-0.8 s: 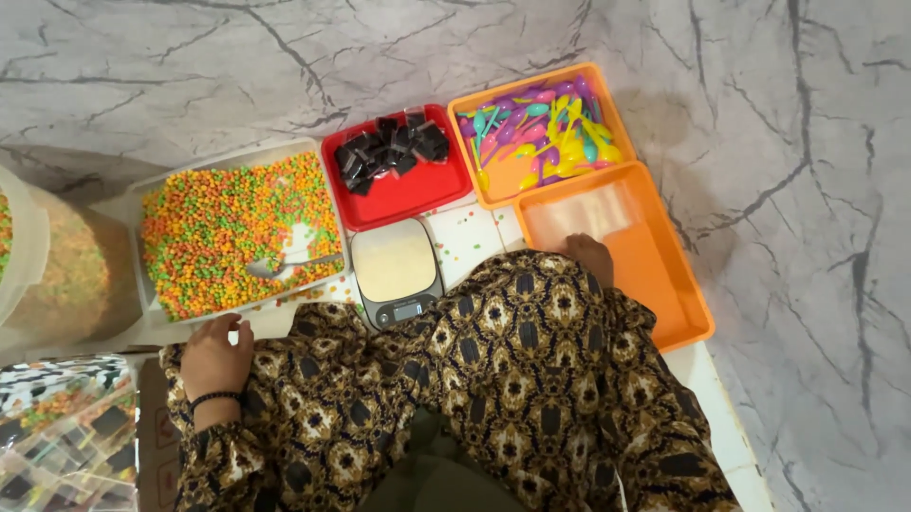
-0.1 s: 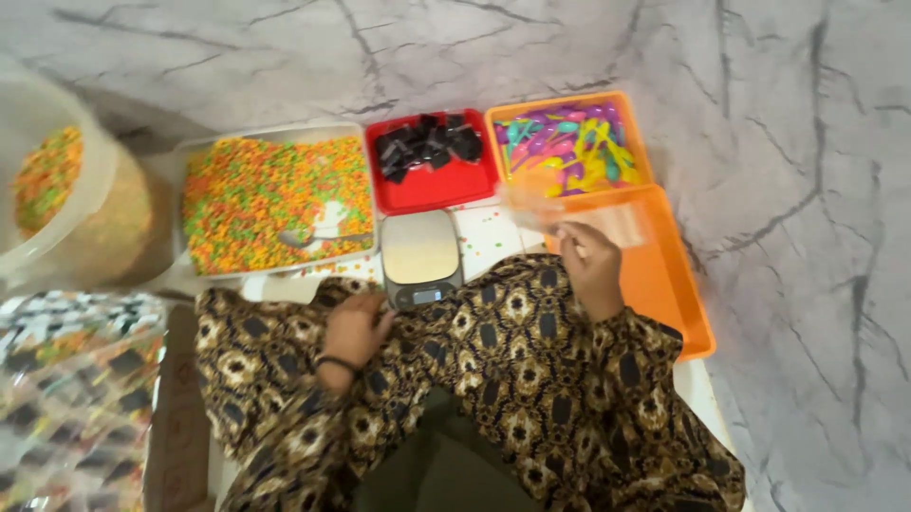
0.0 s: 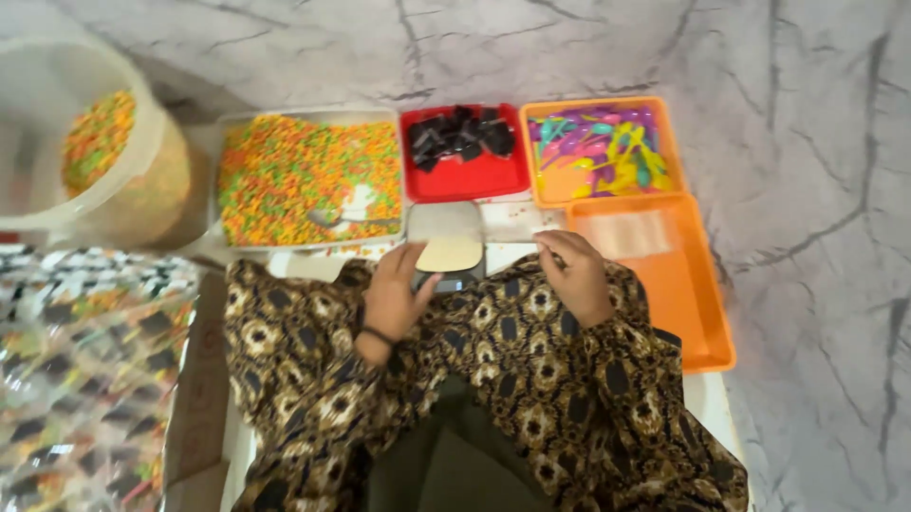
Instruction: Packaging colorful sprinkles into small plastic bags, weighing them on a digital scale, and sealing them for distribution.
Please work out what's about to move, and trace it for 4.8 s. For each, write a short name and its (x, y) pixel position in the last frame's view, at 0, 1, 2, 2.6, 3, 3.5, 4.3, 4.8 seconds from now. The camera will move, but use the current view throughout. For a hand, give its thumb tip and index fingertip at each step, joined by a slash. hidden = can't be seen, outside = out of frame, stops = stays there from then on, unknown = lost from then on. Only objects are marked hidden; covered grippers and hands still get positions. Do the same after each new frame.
small clear plastic bag: (481, 223) (452, 257) (446, 263) (433, 280) (432, 278) (417, 256) (368, 218) (370, 228)
left hand: (438, 277)/(426, 247) (477, 287)/(471, 282) (477, 295)/(473, 292) (476, 313)/(469, 251) (472, 310)/(467, 250) (469, 286)/(450, 229) (415, 236)/(379, 194) (414, 243)/(382, 203)
right hand: (544, 246)/(535, 238) (468, 272)/(471, 252) (485, 283)/(478, 262) (482, 276)/(488, 264) (468, 288)/(472, 277) (490, 261)/(484, 252) (536, 180)/(537, 184) (566, 180)/(581, 168)

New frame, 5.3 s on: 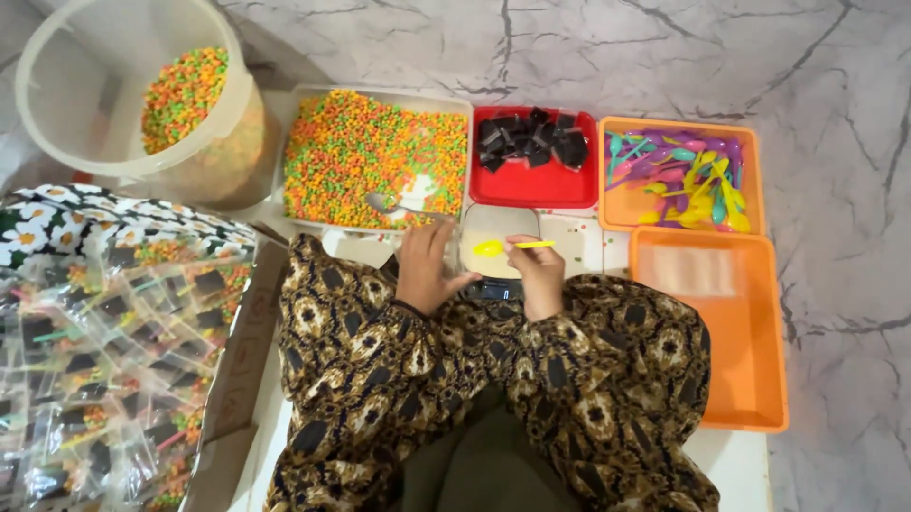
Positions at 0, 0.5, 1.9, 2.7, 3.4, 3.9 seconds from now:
small clear plastic bag: (438, 249) (436, 261) (425, 260) (285, 207) (284, 213) (315, 200)
yellow plastic spoon: (508, 246) (468, 254) (458, 261) (269, 228) (269, 225) (299, 208)
metal spoon: (403, 208) (403, 208) (403, 208) (403, 208) (410, 211) (439, 166)
left hand: (481, 276)/(454, 220) (478, 290)/(456, 232) (475, 284)/(442, 224) (348, 211)/(301, 162) (353, 230)/(324, 172) (373, 214)/(354, 164)
right hand: (506, 245)/(509, 236) (480, 264)/(484, 251) (484, 266)/(483, 260) (471, 231)/(468, 220) (442, 227)/(448, 219) (470, 171)/(464, 171)

